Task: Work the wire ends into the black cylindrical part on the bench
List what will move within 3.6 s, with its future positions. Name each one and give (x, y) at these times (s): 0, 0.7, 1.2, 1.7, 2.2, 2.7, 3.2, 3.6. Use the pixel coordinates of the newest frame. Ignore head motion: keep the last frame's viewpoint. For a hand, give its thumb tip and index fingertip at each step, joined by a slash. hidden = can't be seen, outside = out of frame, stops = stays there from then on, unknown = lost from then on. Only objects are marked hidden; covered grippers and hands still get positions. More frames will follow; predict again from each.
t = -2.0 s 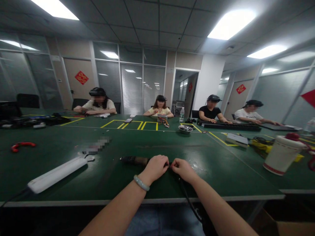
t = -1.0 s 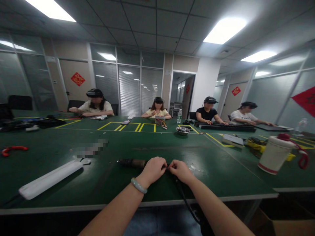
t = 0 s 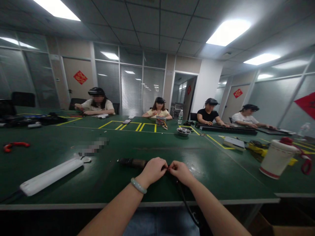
black cylindrical electric screwdriver: (142, 164) (142, 163) (142, 163) (143, 164) (143, 164) (170, 156) (231, 160) (241, 163)
black power cable: (183, 195) (183, 195) (183, 193) (185, 196) (186, 198) (189, 185) (234, 191) (241, 192)
left hand: (166, 169)/(168, 168) (167, 169)/(168, 168) (167, 168)/(167, 168) (165, 169)/(167, 166) (167, 168)/(168, 163) (164, 164)/(167, 155) (166, 169)/(165, 161) (167, 169)/(164, 161)
right hand: (171, 169)/(171, 171) (170, 169)/(171, 171) (168, 168)/(170, 170) (168, 168)/(168, 169) (168, 166)/(167, 164) (188, 157)/(188, 157) (247, 169)/(249, 174) (258, 173)/(261, 177)

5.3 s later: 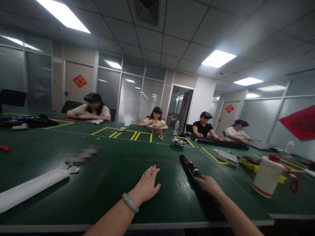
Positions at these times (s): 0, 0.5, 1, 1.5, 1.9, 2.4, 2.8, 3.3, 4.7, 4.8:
black power cable: hidden (187, 212) (187, 209) (190, 215) (183, 209) (175, 211) (177, 212) stops
left hand: (160, 185)/(160, 170) (157, 188)/(166, 173) (160, 186)/(160, 182) stops

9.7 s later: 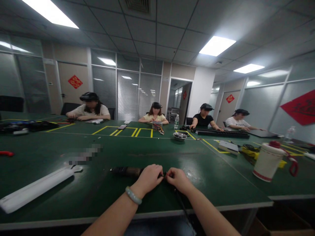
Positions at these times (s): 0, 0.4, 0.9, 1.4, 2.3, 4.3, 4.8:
black cylindrical electric screwdriver: (136, 172) (136, 173) (137, 172) (137, 173) (136, 172) (224, 164) (228, 165)
black power cable: (181, 202) (180, 202) (181, 201) (182, 204) (182, 204) (235, 200) (234, 199)
left hand: (162, 178)/(161, 176) (161, 177)/(161, 177) (161, 177)/(161, 177) (162, 177)/(162, 177) (161, 178)/(163, 174) (154, 174)/(156, 172) (154, 173)/(156, 172)
right hand: (168, 178)/(168, 178) (168, 179)/(167, 180) (166, 179)/(167, 179) (167, 177)/(166, 178) (166, 178)/(167, 177) (239, 175)/(245, 182) (243, 177)/(246, 185)

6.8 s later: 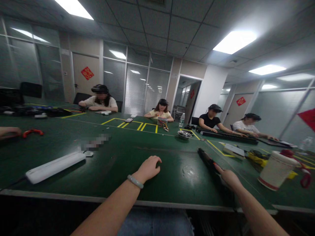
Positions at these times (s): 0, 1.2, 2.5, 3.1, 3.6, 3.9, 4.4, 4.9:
black cylindrical electric screwdriver: (211, 163) (139, 163) (137, 163) (140, 162) (141, 166) stops
black power cable: (227, 195) (191, 195) (175, 198) (177, 198) (178, 198) (182, 199) (187, 202) (186, 202)
left hand: (160, 168)/(162, 163) (164, 169)/(164, 164) (161, 166)/(161, 161) (162, 166)/(161, 159) (164, 170)/(165, 165) (164, 168)/(165, 167) stops
right hand: (217, 167)/(218, 170) (183, 179)/(183, 179) (168, 168)/(170, 169) (170, 164)/(173, 166) (171, 166)/(171, 167) (170, 170)/(171, 173) (169, 173)/(172, 176) (171, 173)/(171, 175)

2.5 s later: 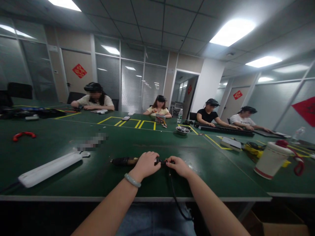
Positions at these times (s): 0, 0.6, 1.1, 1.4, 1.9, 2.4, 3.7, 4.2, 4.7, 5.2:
black power cable: (174, 193) (176, 193) (177, 193) (181, 193) (186, 196) (186, 196) (185, 194) (184, 191) stops
left hand: (160, 163)/(159, 157) (161, 163)/(159, 156) (162, 166)/(163, 162) (163, 165)/(164, 164) (162, 167)/(163, 165) (164, 166)/(164, 165) stops
right hand: (166, 164)/(168, 165) (169, 161)/(171, 162) (170, 162)/(170, 163) (168, 166)/(170, 169) stops

